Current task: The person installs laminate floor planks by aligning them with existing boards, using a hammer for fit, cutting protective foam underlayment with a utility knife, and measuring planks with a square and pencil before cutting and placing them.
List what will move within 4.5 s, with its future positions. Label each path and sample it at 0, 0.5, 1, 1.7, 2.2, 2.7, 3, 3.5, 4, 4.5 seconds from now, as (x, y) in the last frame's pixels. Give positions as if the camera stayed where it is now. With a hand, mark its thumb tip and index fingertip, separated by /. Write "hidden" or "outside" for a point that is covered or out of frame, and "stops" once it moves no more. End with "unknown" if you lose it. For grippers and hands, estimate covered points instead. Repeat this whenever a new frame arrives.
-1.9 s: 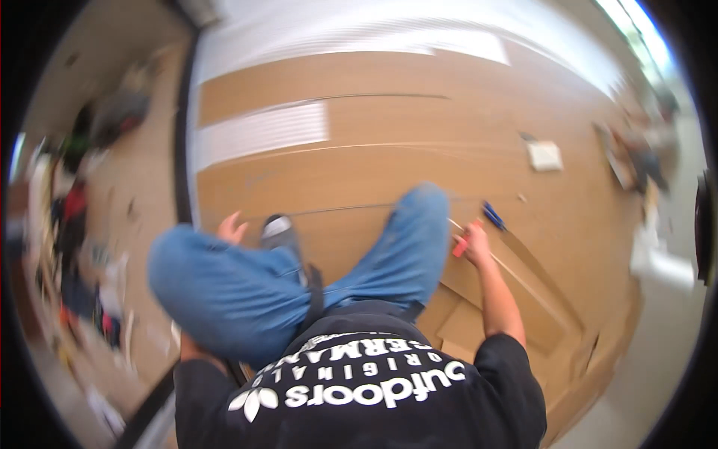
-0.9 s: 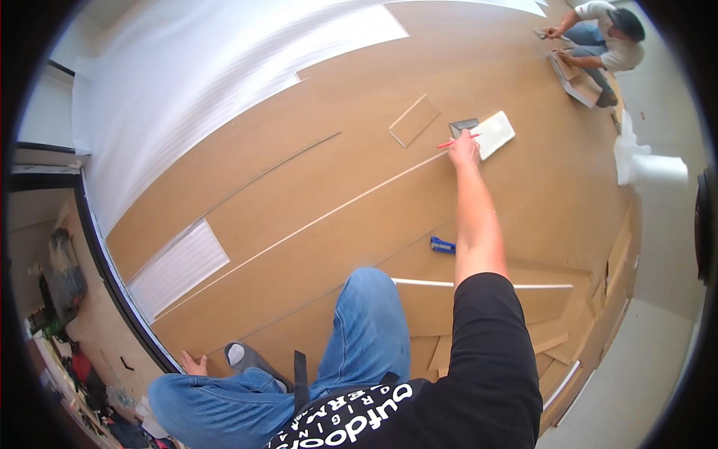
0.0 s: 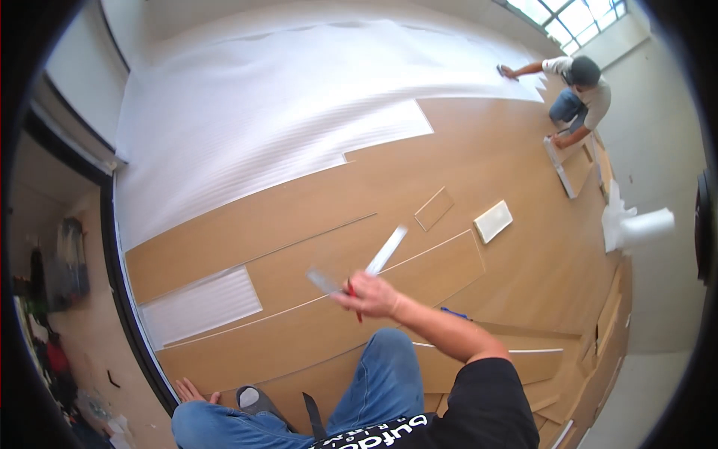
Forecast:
red pencil: (353, 301) (299, 355) (218, 354) (216, 330) (214, 320) stops
metal try square: (359, 281) (303, 328) (194, 295) (190, 332) (189, 328) (193, 323) stops
left hand: (223, 399)/(186, 378) (221, 373)/(193, 361) (203, 359)/(183, 352) (207, 375)/(210, 376) (208, 365)/(197, 356) (211, 351)/(204, 336) (209, 348)/(198, 333) (217, 345)/(198, 330) stops
right hand: (352, 301)/(340, 295) (292, 347)/(267, 343) (188, 345)/(178, 318) (212, 334)/(201, 318) (210, 325)/(201, 314) (212, 325)/(204, 318) (211, 326)/(202, 320) (213, 324)/(207, 315) stops

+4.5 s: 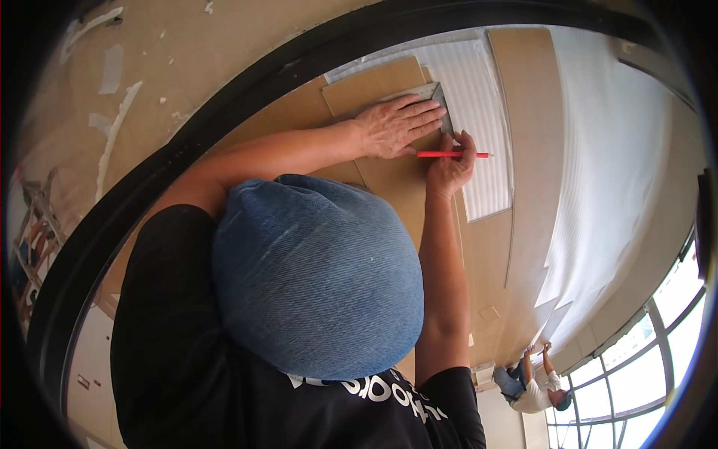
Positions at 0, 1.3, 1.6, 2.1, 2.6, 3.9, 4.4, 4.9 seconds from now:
red pencil: (452, 155) (368, 103) (382, 96) (434, 82) (518, 284) (412, 304) (415, 302) (390, 332)
metal try square: (432, 90) (435, 93) (435, 94) (418, 94) (448, 103) (356, 126) hidden hidden
wood-look laminate plank: hidden hidden hidden hidden hidden (356, 351) (361, 351) (353, 376)
left hand: (414, 152)/(438, 121) (418, 151)/(441, 122) (414, 151)/(430, 124) (414, 152)/(437, 122) (414, 145)/(441, 118) (353, 101)/(380, 84) (375, 125)/(398, 101) (468, 197)/(495, 177)
right hand: (447, 137)/(460, 133) (356, 106)/(362, 107) (374, 98)/(380, 99) (429, 81)/(431, 80) (515, 271)/(516, 265) (391, 297)/(405, 300) (390, 297)/(406, 299) (398, 326)/(395, 325)

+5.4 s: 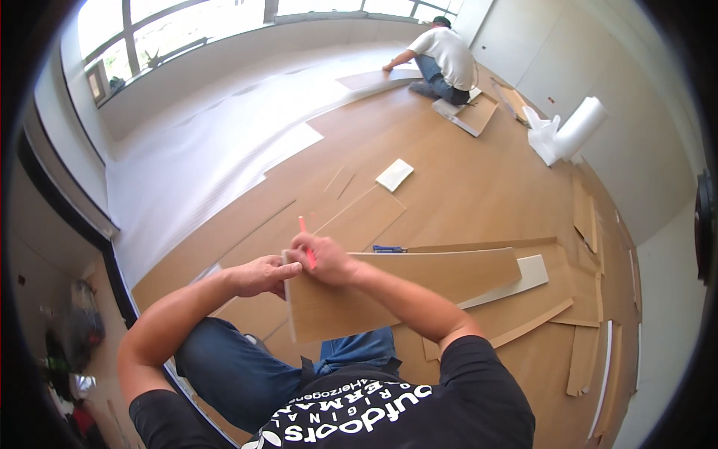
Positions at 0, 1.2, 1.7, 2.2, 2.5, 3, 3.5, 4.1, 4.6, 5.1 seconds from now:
red pencil: (306, 244) hidden hidden (257, 226) (258, 229) (261, 225) (272, 240) stops
wood-look laminate plank: (409, 286) (381, 164) (381, 94) (228, 292) (229, 292) (243, 291) (228, 291) stops
left hand: (300, 265)/(305, 273) (175, 241)/(172, 234) (162, 302)/(162, 299) (183, 350)/(189, 348) (186, 347)/(198, 348) (198, 364)/(179, 365) (198, 374)/(183, 374) (188, 356)/(171, 359) (193, 345)/(173, 346) (191, 337)/(169, 339)
right hand: (300, 250)/(302, 245) (520, 141)/(517, 127) (383, 57)/(387, 45) (252, 240)/(262, 231) (255, 242)/(262, 236) (258, 242)/(258, 238) (269, 256)/(259, 246) (267, 257)/(261, 246) stops

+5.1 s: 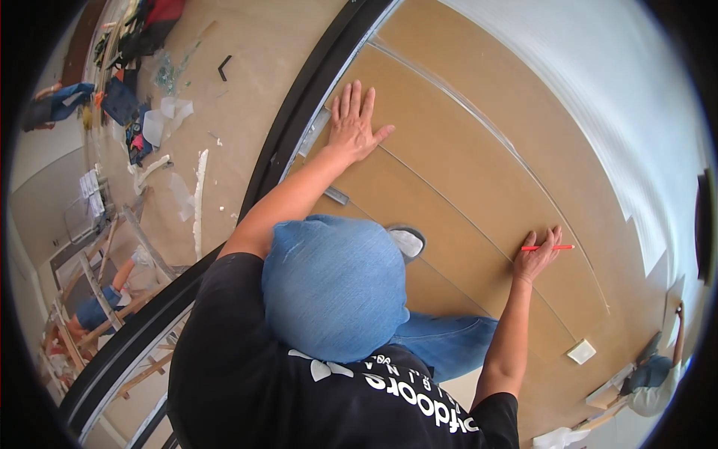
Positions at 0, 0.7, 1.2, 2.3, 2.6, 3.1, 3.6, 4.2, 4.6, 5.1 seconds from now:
red pencil: (546, 248) (545, 241) (508, 274) (508, 283) (527, 306) hidden hidden (528, 326) (531, 311) (527, 317)
metal try square: (335, 195) (335, 195) (335, 195) hidden hidden hidden (304, 226) hidden hidden hidden
wood-look laminate plank: (477, 180) (478, 176) (490, 186) (505, 228) (506, 234) (495, 201) (513, 235) stops
wood-look laminate plank: (443, 241) (443, 241) (449, 260) (469, 296) (469, 296) (469, 296) (469, 296) (490, 287) (472, 268) (467, 268)
left hand: (390, 127)/(369, 88) (363, 150)/(348, 116) (337, 158)/(314, 134) (341, 171)/(317, 136) (334, 165)/(311, 141) (315, 210)/(303, 191) (312, 241)/(302, 232) (331, 197)/(322, 186) (306, 184)/(298, 173) (306, 175)/(296, 164)
right hand: (534, 232)/(549, 227) (531, 226)/(545, 223) (494, 262)/(510, 255) (488, 274)/(500, 279) (522, 287)/(528, 290) (540, 296)/(535, 301) (549, 294)/(547, 300) (538, 306)/(533, 311) (530, 295)/(536, 301) (516, 303)/(535, 308)

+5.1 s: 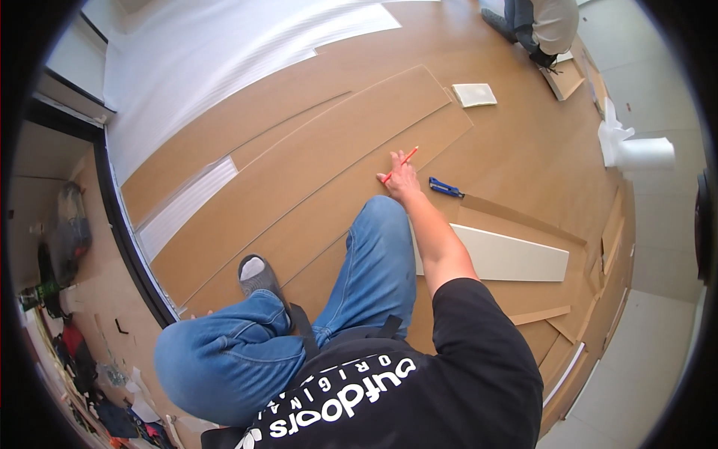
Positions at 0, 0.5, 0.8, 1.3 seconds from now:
red pencil: (401, 164) (408, 185) (410, 161) (377, 130)
wood-look laminate plank: (303, 168) (303, 168) (303, 168) (265, 188)
wood-look laminate plank: (325, 219) (310, 234) (322, 226) (322, 226)
left hand: (208, 317)/(200, 320) (199, 315)/(185, 311) (203, 281)/(184, 284) (205, 248)/(177, 242)
right hand: (380, 175)/(394, 154) (390, 191)/(396, 178) (390, 170)/(398, 152) (358, 142)/(366, 122)

